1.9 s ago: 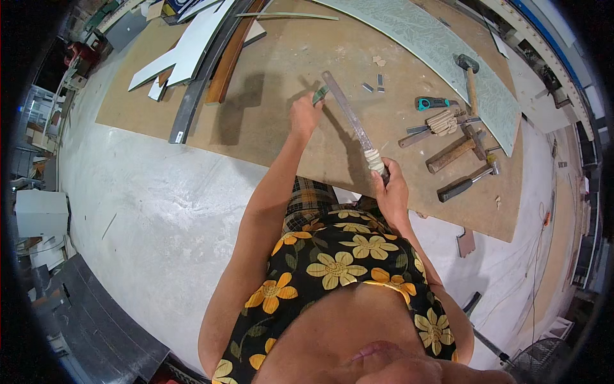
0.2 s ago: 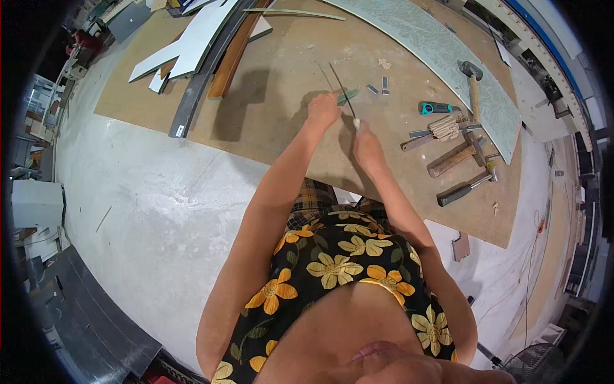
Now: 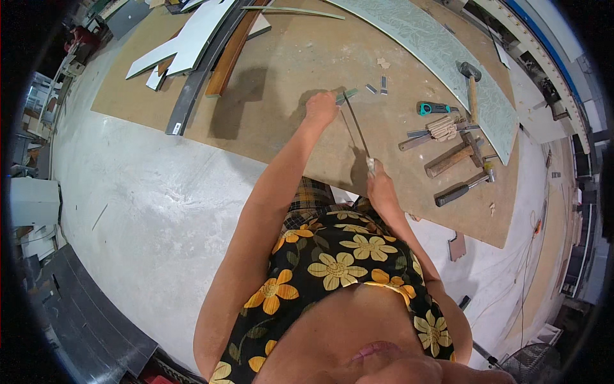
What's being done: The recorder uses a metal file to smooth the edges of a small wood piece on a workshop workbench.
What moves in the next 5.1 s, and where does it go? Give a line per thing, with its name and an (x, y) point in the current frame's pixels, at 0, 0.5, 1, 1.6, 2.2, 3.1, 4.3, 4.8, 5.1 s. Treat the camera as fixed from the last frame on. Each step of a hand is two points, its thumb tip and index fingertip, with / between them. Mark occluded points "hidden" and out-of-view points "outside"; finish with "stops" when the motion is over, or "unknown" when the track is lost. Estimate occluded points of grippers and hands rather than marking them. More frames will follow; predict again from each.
long metal file with white-wrapped handle: (363, 142) (355, 111) (338, 87) (375, 138) (350, 105) (372, 136) (367, 143) (354, 111) (340, 89)
right hand: (370, 173)/(373, 161) (364, 141)/(366, 131) (351, 112)/(354, 106) (382, 175)/(384, 162) (360, 131)/(362, 122) (379, 171)/(381, 159) (377, 178)/(379, 165) (366, 141)/(367, 131) (353, 115)/(356, 108)

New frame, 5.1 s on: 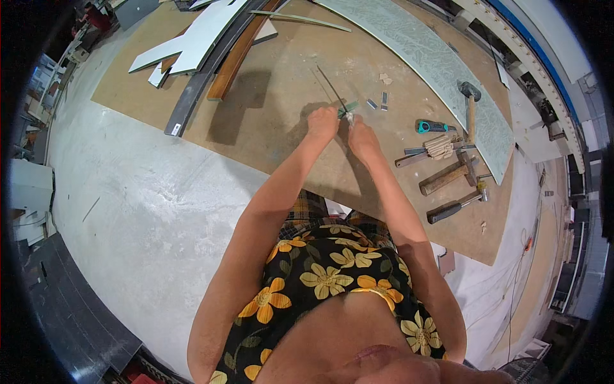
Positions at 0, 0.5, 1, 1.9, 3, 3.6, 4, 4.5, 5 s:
long metal file with white-wrapped handle: (342, 103) (367, 163) (375, 155) (358, 144) (362, 152) (373, 156) (375, 159) (370, 153) (378, 151)
small pointed green and gray wood piece: (344, 109) (345, 109) (353, 127) (349, 131) (343, 117) (355, 121) (353, 119) (349, 116) (342, 114)
left hand: (337, 121)/(331, 115) (340, 121)/(331, 113) (347, 137)/(339, 123) (343, 138)/(335, 114) (340, 125)/(331, 103) (348, 126)/(339, 106) (347, 123)/(341, 106) (345, 125)/(336, 104) (340, 123)/(331, 100)
right hand: (352, 129)/(356, 123) (373, 196)/(376, 182) (380, 189)/(382, 179) (365, 173)/(367, 165) (371, 185)/(377, 181) (380, 188)/(387, 181) (377, 191)/(385, 180) (375, 182)/(381, 177) (383, 189)/(389, 170)

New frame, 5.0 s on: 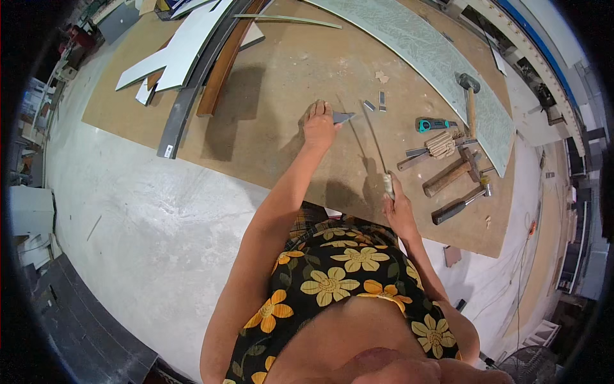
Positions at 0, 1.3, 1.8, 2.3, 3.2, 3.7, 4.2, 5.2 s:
long metal file with white-wrapped handle: (380, 156) (348, 124) (374, 178) (368, 155) (339, 125) (331, 115) (356, 158) (338, 121)
left hand: (338, 126)/(327, 103) (335, 126)/(324, 104) (336, 126)/(325, 103) (327, 127)/(318, 106) (324, 126)/(317, 119) stops
right hand: (387, 195)/(392, 175) (361, 154)/(362, 137) (387, 210)/(389, 190) (378, 189)/(381, 168) (351, 154)/(349, 137) (343, 140)/(341, 122) (368, 187)/(368, 168) (350, 147)/(347, 130)

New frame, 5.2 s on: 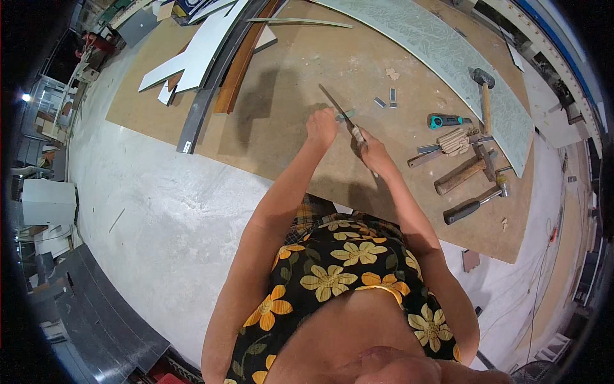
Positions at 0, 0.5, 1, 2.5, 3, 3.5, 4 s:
long metal file with white-wrapped handle: (347, 118) (361, 140) (373, 143) (376, 158) (364, 141) (341, 108) (372, 160)
right hand: (360, 143)/(357, 126) (373, 170)/(371, 151) (386, 177)/(386, 159) (388, 191)/(386, 172) (376, 170)/(375, 153) (357, 135)/(351, 121) (387, 192)/(385, 175)

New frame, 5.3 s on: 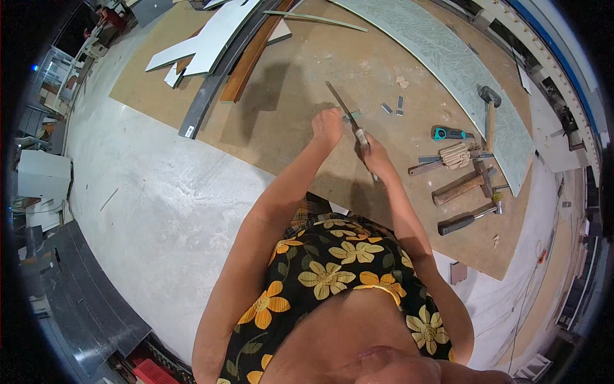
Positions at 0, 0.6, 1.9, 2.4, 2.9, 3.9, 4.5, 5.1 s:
long metal file with white-wrapped handle: (351, 118) (372, 144) (343, 104) (359, 152) (366, 160) (361, 148) (366, 152) (375, 152)
right hand: (363, 147)/(361, 133) (384, 172)/(384, 156) (346, 132)/(350, 115) (364, 182)/(367, 161) (375, 192)/(377, 170) (371, 180)/(372, 159) (377, 183)/(378, 161) (385, 188)/(388, 165)

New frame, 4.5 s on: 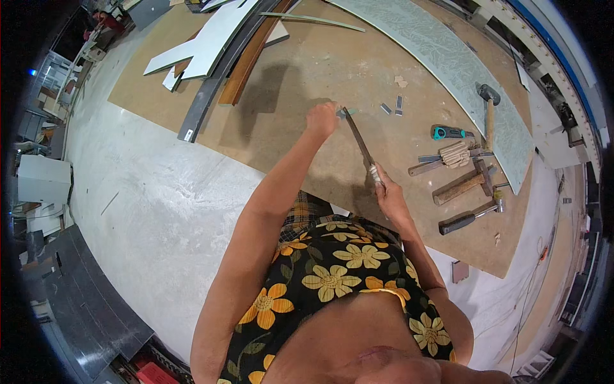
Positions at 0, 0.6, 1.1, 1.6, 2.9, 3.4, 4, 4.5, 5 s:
long metal file with white-wrapped handle: (366, 153) (375, 152) (371, 150) (360, 138) (353, 125) stops
left hand: (335, 120)/(333, 108) (336, 119)/(332, 107) (336, 127)/(336, 112) (337, 135)/(335, 113) (344, 132)/(338, 108) stops
right hand: (377, 183)/(378, 161) (386, 189)/(387, 166) (379, 186)/(382, 165) (368, 166)/(370, 146) (363, 154)/(363, 134) stops

